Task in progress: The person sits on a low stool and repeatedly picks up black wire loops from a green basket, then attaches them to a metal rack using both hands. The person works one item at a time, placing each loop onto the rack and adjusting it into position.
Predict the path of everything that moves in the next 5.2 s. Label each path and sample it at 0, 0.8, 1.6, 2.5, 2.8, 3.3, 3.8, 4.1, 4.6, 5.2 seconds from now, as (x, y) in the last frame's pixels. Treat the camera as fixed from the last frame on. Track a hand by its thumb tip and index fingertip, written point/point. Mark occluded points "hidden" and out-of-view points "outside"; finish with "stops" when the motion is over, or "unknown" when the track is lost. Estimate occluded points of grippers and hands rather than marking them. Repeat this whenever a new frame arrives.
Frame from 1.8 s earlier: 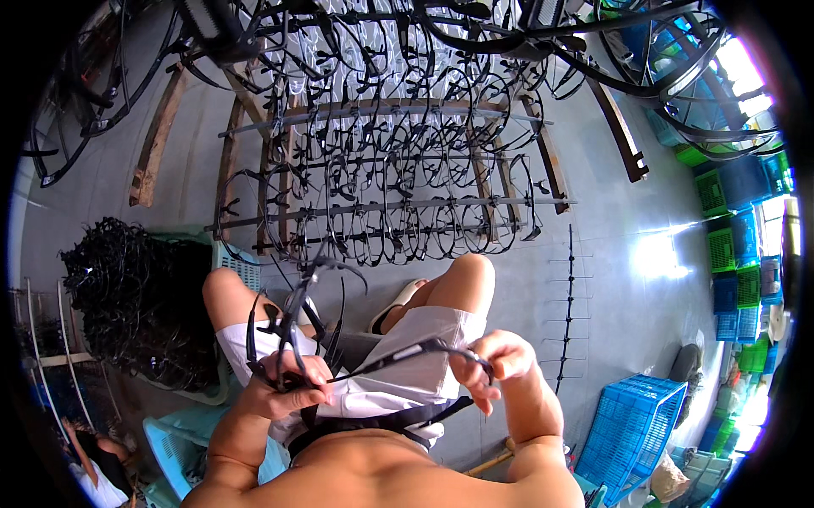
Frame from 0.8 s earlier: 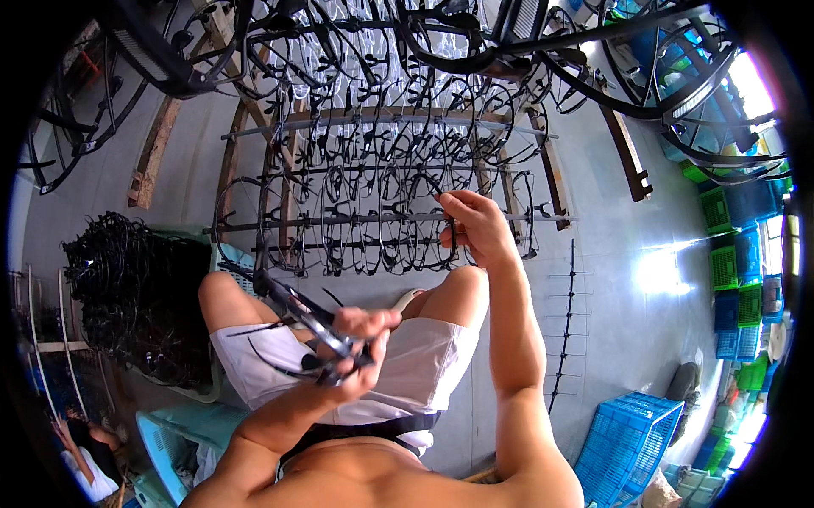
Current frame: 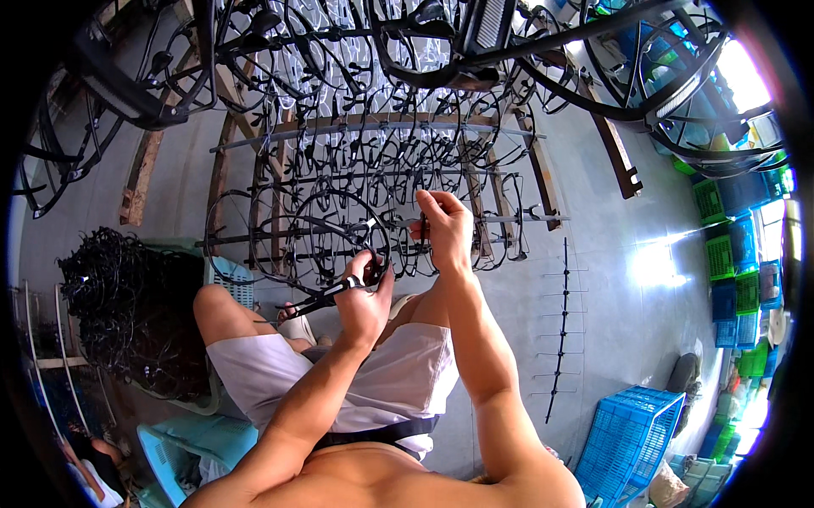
black plastic glasses frame loop: (424, 210) (426, 216) (431, 233) (425, 226) hidden hidden hidden hidden hidden hidden
bunch of black plastic frame loops: (341, 248) (337, 249) (333, 237) (318, 285) (321, 360) (353, 370) (364, 284) (378, 271) (382, 268) (387, 255)
black plastic glasses frame loop: hidden hidden hidden hidden (366, 342) (585, 246) (512, 188) (464, 212) (467, 209) (466, 206)
left hand: (387, 267)/(372, 254) (387, 266)/(371, 254) (384, 252)/(367, 236) (380, 306)/(358, 293) (373, 396)/(359, 383) (370, 412)/(384, 410) (432, 286)/(418, 259) (441, 267)/(426, 253) (439, 266)/(429, 263) (440, 255)/(431, 257)
right hand: (421, 193)/(417, 198) (422, 201)/(420, 204) (423, 216)/(427, 225) (420, 251)/(436, 225) (367, 381)/(347, 333) (603, 226)/(589, 236) (535, 185)/(516, 183) (458, 197)/(454, 201) (464, 193)/(460, 194) (463, 190)/(456, 191)

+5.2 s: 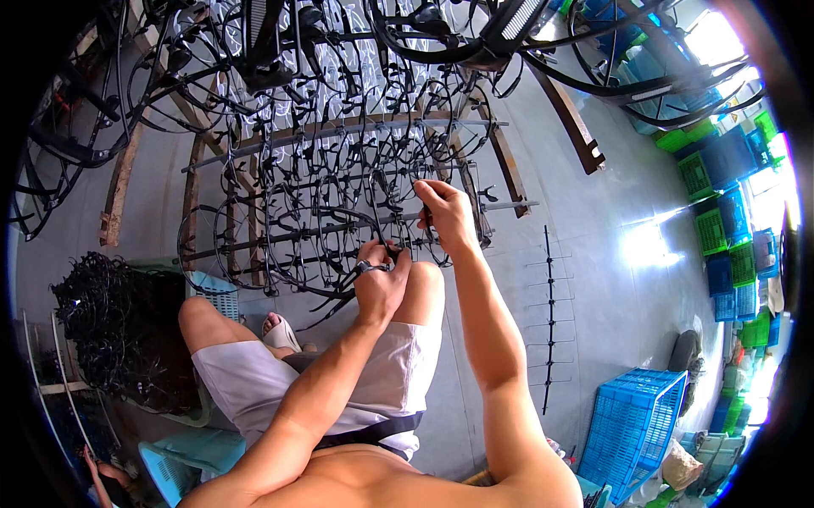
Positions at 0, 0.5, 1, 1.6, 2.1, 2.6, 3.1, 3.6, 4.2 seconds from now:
bunch of black plastic frame loops: (350, 257) (348, 258) (350, 261) (348, 260) (358, 264) (405, 254) (361, 305) (302, 375) (275, 368)
black plastic glasses frame loop: (425, 201) (426, 202) (440, 231) (444, 228) (443, 180) (460, 189) hidden hidden hidden
left hand: (402, 252)/(394, 255) (402, 250)/(394, 251) (403, 247)/(395, 251) (403, 248)/(396, 251) (411, 262)/(404, 262) (432, 250)/(424, 252) (416, 296)/(413, 292) (317, 401)/(316, 385) (308, 372)/(292, 317)
right hand: (419, 184)/(414, 187) (421, 190)/(416, 193) (432, 210)/(429, 217) (438, 202)/(434, 210) (439, 161)/(445, 170) (458, 166)/(452, 177) (477, 165)/(476, 164) (386, 359)/(382, 346) (465, 316)/(432, 310)

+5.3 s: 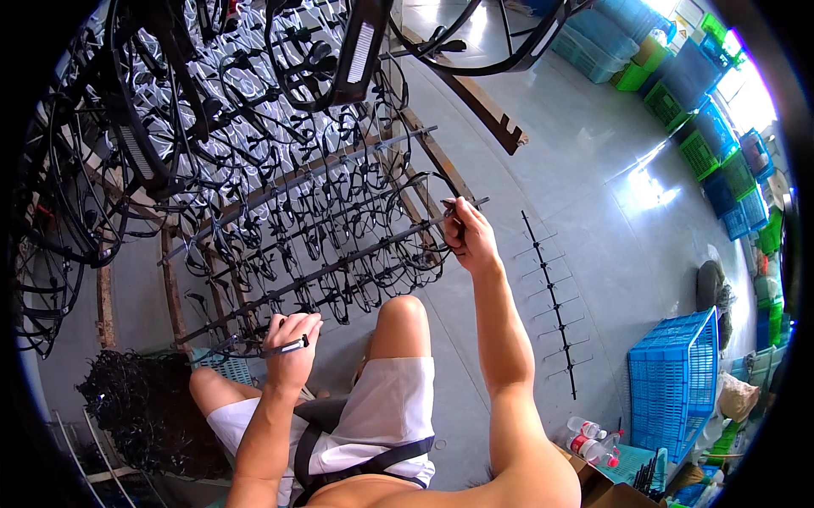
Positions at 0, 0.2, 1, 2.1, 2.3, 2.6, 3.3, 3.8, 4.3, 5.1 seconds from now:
bunch of black plastic frame loops: (270, 348) (271, 354) (271, 343) (444, 331) (502, 279) (430, 242) (414, 231) (409, 224) (411, 234) hidden
left hand: (317, 325)/(316, 317) (321, 323)/(320, 315) (318, 317)/(317, 310) (335, 370)/(357, 354) (350, 348)/(347, 332) (369, 309)/(369, 286) (370, 293)/(369, 287) (373, 299)/(371, 295) (371, 289)/(369, 285) (375, 299)/(375, 302)
right hand: (463, 199)/(448, 205) (466, 209)/(451, 208) (457, 246)/(464, 225) (474, 308)/(451, 316) (516, 290)/(505, 290) (436, 230)/(429, 234) (416, 210)/(410, 216) (413, 210)/(406, 218) (428, 251)/(417, 243) (433, 253)/(437, 235)

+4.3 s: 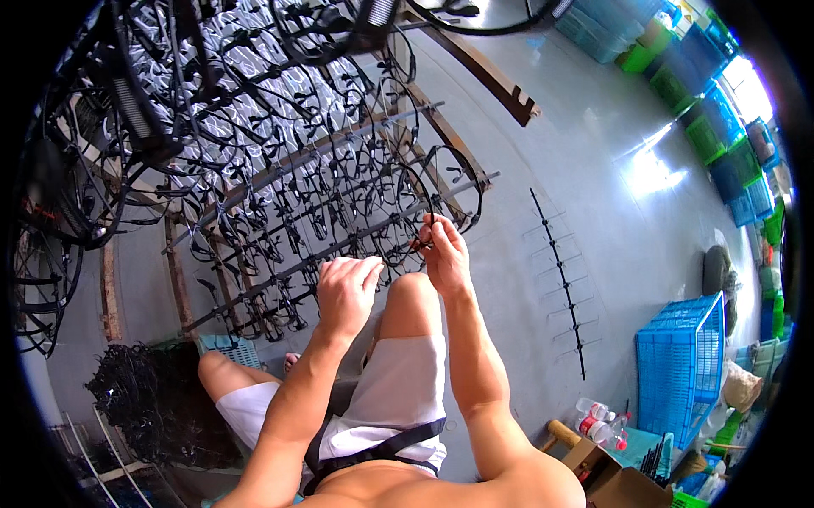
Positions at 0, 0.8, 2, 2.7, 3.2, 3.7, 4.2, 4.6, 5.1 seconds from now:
black plastic glasses frame loop: hidden hidden (179, 394) (345, 288) (401, 216) (407, 242) (410, 229) (369, 217) (380, 222)
black plastic glasses frame loop: hidden hidden (187, 416) (223, 439) (282, 325) (297, 309) (375, 281) (319, 352) (291, 350)
left hand: (380, 266)/(378, 262) (385, 276)/(385, 280) (185, 422)/(195, 427) (211, 430)/(211, 401) (331, 314)/(321, 287) (333, 289)/(331, 279) (401, 314)/(397, 283) (339, 302)/(327, 281) (330, 285)/(326, 279)
right hand: (437, 226)/(426, 218) (442, 228)/(445, 211) (204, 417)/(201, 410) (376, 313)/(354, 312) (412, 210)/(402, 211) (418, 235)/(410, 239) (425, 219)/(411, 221) (378, 199)/(366, 204) (395, 212)/(380, 212)

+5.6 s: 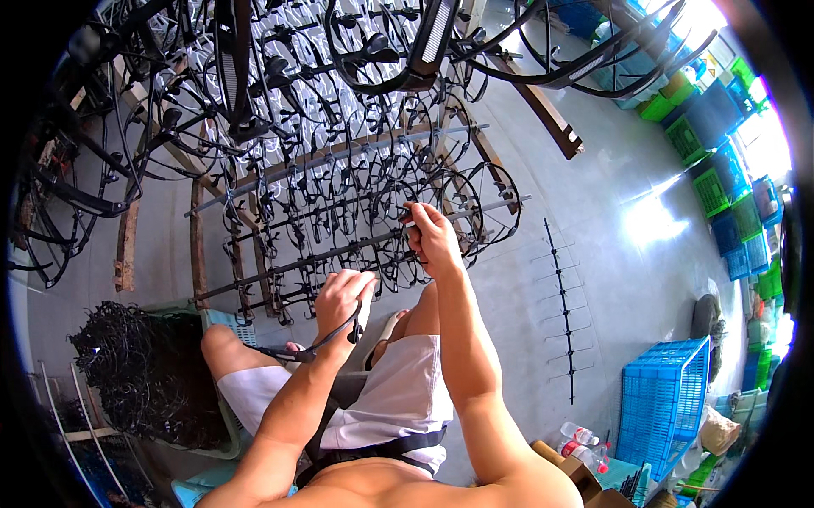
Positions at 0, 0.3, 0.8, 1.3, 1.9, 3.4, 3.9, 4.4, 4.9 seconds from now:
black plastic glasses frame loop: (410, 218) (413, 218) (419, 226) (424, 230) hidden hidden hidden hidden hidden
black plastic glasses frame loop: (326, 337) (325, 338) (325, 341) (325, 340) (359, 335) (386, 249) hidden hidden hidden
bunch of black plastic frame loops: hidden hidden hidden hidden hidden hidden hidden (183, 382) (221, 410)
left hand: (373, 283)/(371, 276) (374, 282)/(371, 277) (371, 274)/(367, 269) (371, 275)/(367, 269) (402, 381)/(408, 355) (329, 290)/(326, 281) (252, 324)/(241, 318) (192, 392)/(181, 390) (206, 397)/(222, 378)
right hand: (418, 205)/(405, 207) (428, 209)/(413, 209) (421, 260)/(421, 237) (421, 260)/(425, 241) (386, 369)/(373, 354) (383, 274)/(382, 258) (373, 286)/(384, 264) (191, 375)/(197, 390) (242, 408)/(250, 409)

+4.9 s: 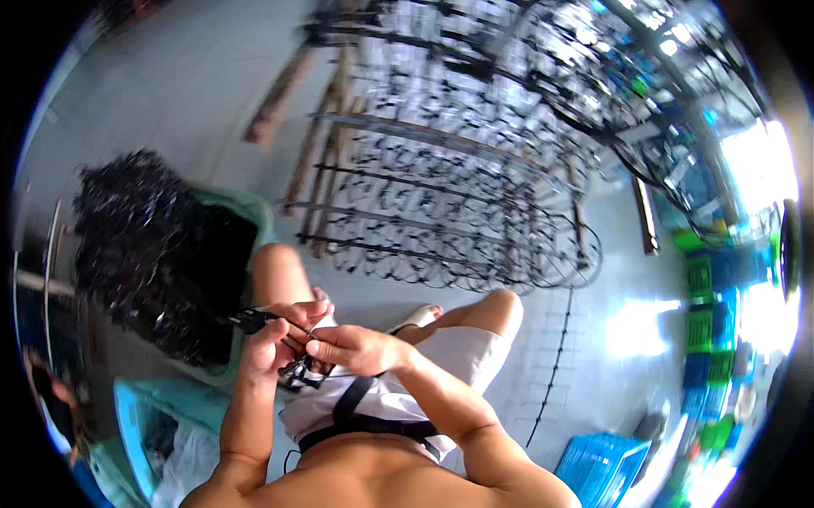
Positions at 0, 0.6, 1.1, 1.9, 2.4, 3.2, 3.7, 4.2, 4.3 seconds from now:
bunch of black plastic frame loops: (280, 337) (332, 305) (335, 299) (334, 285) (327, 279) (298, 297) (296, 297) (299, 281) (299, 281)
black plastic glasses frame loop: hidden (505, 324) (456, 231) (459, 239) hidden hidden hidden hidden hidden
black plastic glasses frame loop: hidden hidden hidden hidden (378, 299) (420, 221) (419, 218) (420, 236) (418, 240)
left hand: (272, 316)/(303, 301) (376, 276)/(393, 274) (396, 263)/(396, 256) (400, 255)/(399, 248) (355, 253)/(391, 262) (354, 260)/(354, 249) (354, 256)/(354, 247) (361, 239)/(361, 232) (361, 237)/(362, 230)
right hand: (312, 344)/(307, 346) (518, 327)/(509, 320) (465, 222)/(455, 223) (445, 263)/(455, 243) (379, 317)/(383, 300) (427, 215)/(421, 216) (422, 219)/(413, 218) (400, 263)/(408, 250) (401, 261)/(407, 251)

